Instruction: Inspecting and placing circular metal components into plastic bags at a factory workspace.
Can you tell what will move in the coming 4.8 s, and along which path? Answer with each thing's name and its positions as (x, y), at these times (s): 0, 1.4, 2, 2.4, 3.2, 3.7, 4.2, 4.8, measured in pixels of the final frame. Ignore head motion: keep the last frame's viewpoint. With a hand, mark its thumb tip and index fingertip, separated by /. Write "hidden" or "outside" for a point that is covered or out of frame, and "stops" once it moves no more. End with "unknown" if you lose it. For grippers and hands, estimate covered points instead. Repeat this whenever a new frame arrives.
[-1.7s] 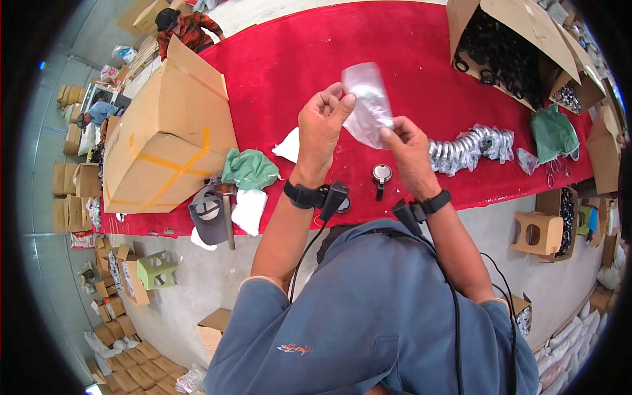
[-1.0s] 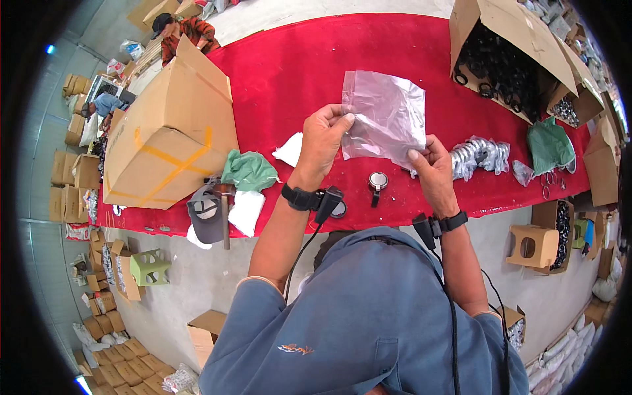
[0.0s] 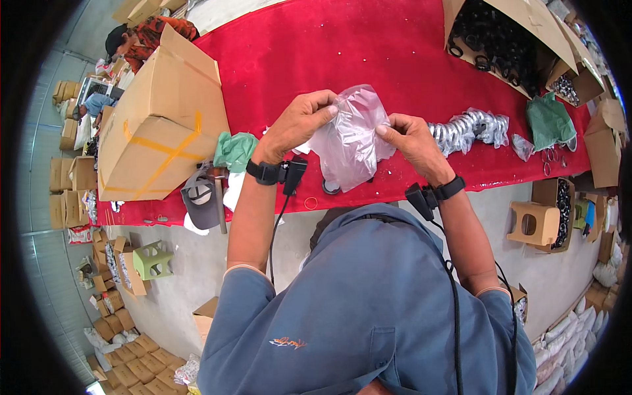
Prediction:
clear plastic bag: (355, 130) (356, 126) (353, 134) (355, 138) (336, 184) (325, 181) (338, 161) (350, 150)
clear plastic bag: (347, 153) (327, 161) (326, 168) (319, 167) (320, 210) (312, 203) (318, 189) (331, 178)
round metal lid with black handle: (372, 162) (372, 162) (372, 162) (372, 162) (372, 162) (377, 153) (377, 99) (397, 118)
left hand: (338, 108)/(346, 112) (324, 115)/(326, 116) (326, 114)/(331, 118) (320, 121)/(312, 122) (325, 184)/(320, 184) (314, 186)/(309, 185) (322, 164)/(317, 162) (333, 155)/(328, 154)
right hand: (377, 130)/(377, 136) (396, 108)/(381, 114) (375, 134)/(369, 134) (378, 137)/(380, 143) (353, 189)/(354, 192) (369, 168)/(382, 164) (395, 130)/(384, 122) (407, 139)/(407, 105)

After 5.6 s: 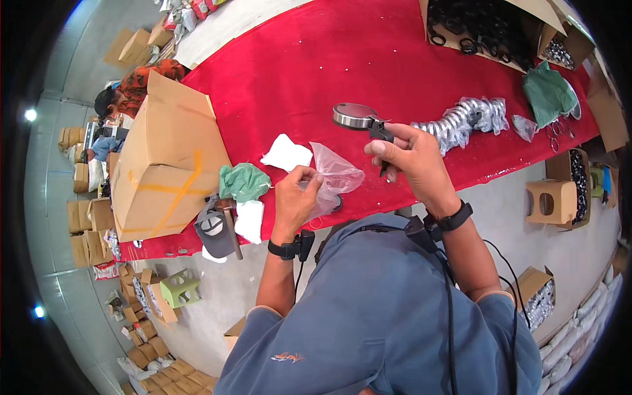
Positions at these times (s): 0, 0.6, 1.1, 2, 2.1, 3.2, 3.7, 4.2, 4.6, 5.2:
clear plastic bag: (338, 171) (329, 155) (376, 158) (402, 146) (401, 145) (418, 130) (400, 139) (370, 162) (373, 158) (402, 135)
clear plastic bag: (322, 201) (322, 189) (340, 184) hidden hidden hidden (382, 198) (352, 209) (351, 200) (366, 174)
round metal lid with black handle: (357, 118) (370, 149) (374, 172) (393, 151) (392, 150) (426, 129) (392, 130) (363, 156) (368, 155) (399, 128)
left hand: (321, 178)/(316, 178) (316, 163)/(313, 160) (342, 154)/(343, 150) (367, 159)/(373, 153) (364, 159)/(370, 153) (373, 153)/(376, 147) (382, 177)/(389, 171) (373, 178)/(365, 156) (377, 174)/(371, 155) (395, 141)/(390, 131)
right hand: (375, 143)/(375, 131) (403, 172)/(382, 133) (391, 187)/(377, 165) (390, 161)/(397, 156) (391, 161)/(398, 156) (419, 149)/(419, 148) (393, 161)/(402, 148) (364, 185)/(364, 169) (364, 188)/(360, 173) (447, 203)/(447, 198)

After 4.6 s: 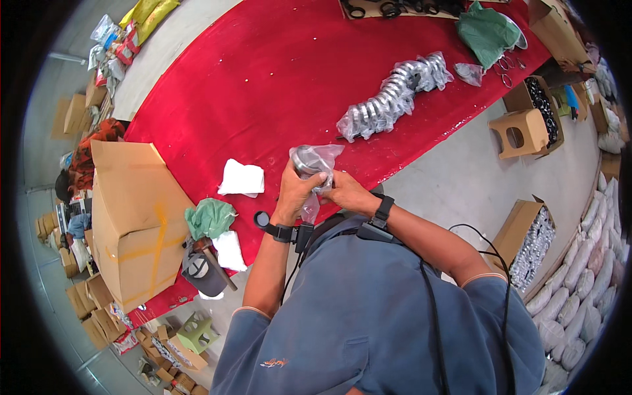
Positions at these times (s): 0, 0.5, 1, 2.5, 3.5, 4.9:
clear plastic bag: (316, 162) (346, 119) (352, 128) stops
clear plastic bag: (310, 207) (318, 174) (324, 151) (260, 173) (286, 219) (303, 215)
round metal lid with black handle: (309, 161) (340, 113) (353, 123) stops
left hand: (326, 174)/(316, 156) (340, 129)/(332, 120) (333, 141)/(320, 125) (285, 185)/(275, 177) (262, 194)/(249, 180) (281, 182)/(277, 167)
right hand: (320, 191)/(312, 176) (409, 176)/(409, 170) (394, 164)/(392, 163) (302, 159)/(292, 185) (337, 170)/(298, 182) (320, 211)/(289, 200)

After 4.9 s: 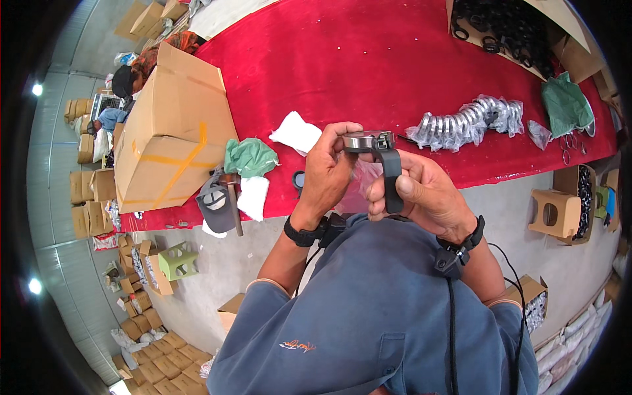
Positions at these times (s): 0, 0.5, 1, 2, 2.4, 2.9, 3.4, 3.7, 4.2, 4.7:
clear plastic bag: (363, 184) (362, 184) (363, 185) (363, 171) (373, 172) (376, 158) (377, 168) (376, 161) (371, 148) (384, 159)
round metal lid with black handle: (368, 142) (370, 139) (373, 141) (405, 141) (406, 134) (421, 122) (418, 121) (413, 122) stops
left hand: (358, 144)/(358, 129) (353, 137)/(360, 118) (360, 144)/(366, 128) (352, 138)/(354, 121) (346, 133)/(348, 119) (350, 142)/(340, 120) (350, 141)/(357, 129) (353, 140)/(360, 128) (361, 155)/(352, 152) (378, 152)/(375, 156)
right hand: (405, 176)/(369, 159) (387, 195)/(366, 164) (406, 177)/(371, 159) (446, 163)/(405, 155) (422, 163)/(404, 142) (408, 164)/(415, 136) (413, 163)/(415, 133) (408, 166)/(410, 137) (402, 151)/(409, 130) (396, 146)/(402, 133)

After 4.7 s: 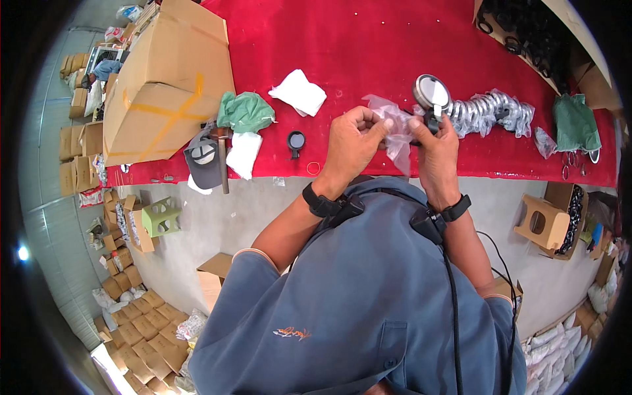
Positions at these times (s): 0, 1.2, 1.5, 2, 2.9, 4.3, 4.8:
clear plastic bag: (394, 131) (385, 128) (378, 109) (377, 103) (339, 85) (423, 113) (404, 114)
round metal lid with black handle: (432, 95) (388, 135) (382, 116) (382, 98) (336, 86) (424, 111) (406, 113)
left hand: (390, 123)/(385, 127) (376, 139)/(375, 133) (383, 138)/(381, 129) (387, 128)/(379, 123) (381, 115)/(376, 100) (420, 132)/(418, 126) (293, 105)/(289, 123)
right hand: (410, 121)/(417, 109) (409, 138)/(402, 143) (394, 139)/(393, 126) (399, 120)/(401, 117) (381, 119)/(382, 115) (456, 177)/(454, 173) (429, 174)/(428, 172)

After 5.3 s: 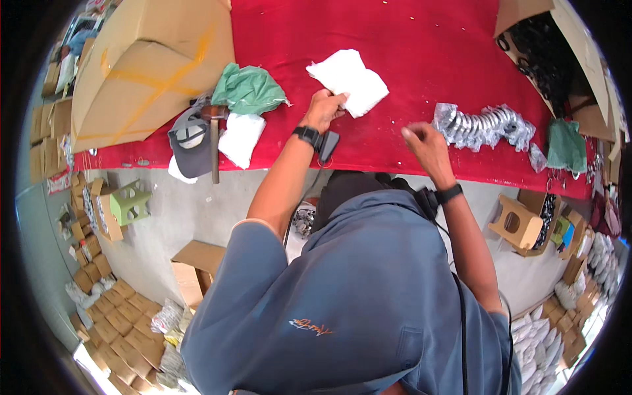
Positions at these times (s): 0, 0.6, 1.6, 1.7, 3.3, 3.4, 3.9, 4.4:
white stack of plastic bags: (348, 83) (340, 99) (301, 97) (300, 96) (235, 124) (236, 132) stops
clear plastic bag: hidden hidden (357, 104) (360, 104) (424, 77) (413, 85) (427, 112) (437, 115)
left hand: (348, 94)/(348, 96) (327, 87)/(349, 84) (283, 101)/(297, 88) (281, 100)/(295, 87) (253, 121)/(254, 118) (311, 93)/(309, 83) (414, 98)/(407, 92) (430, 98)/(422, 92)
right hand: (405, 131)/(408, 132) (370, 111)/(378, 111) (371, 104)/(376, 106) (373, 105)/(378, 108) (441, 96)/(429, 94) (441, 105)/(428, 102) (471, 103)/(459, 102) (463, 134)/(459, 136)

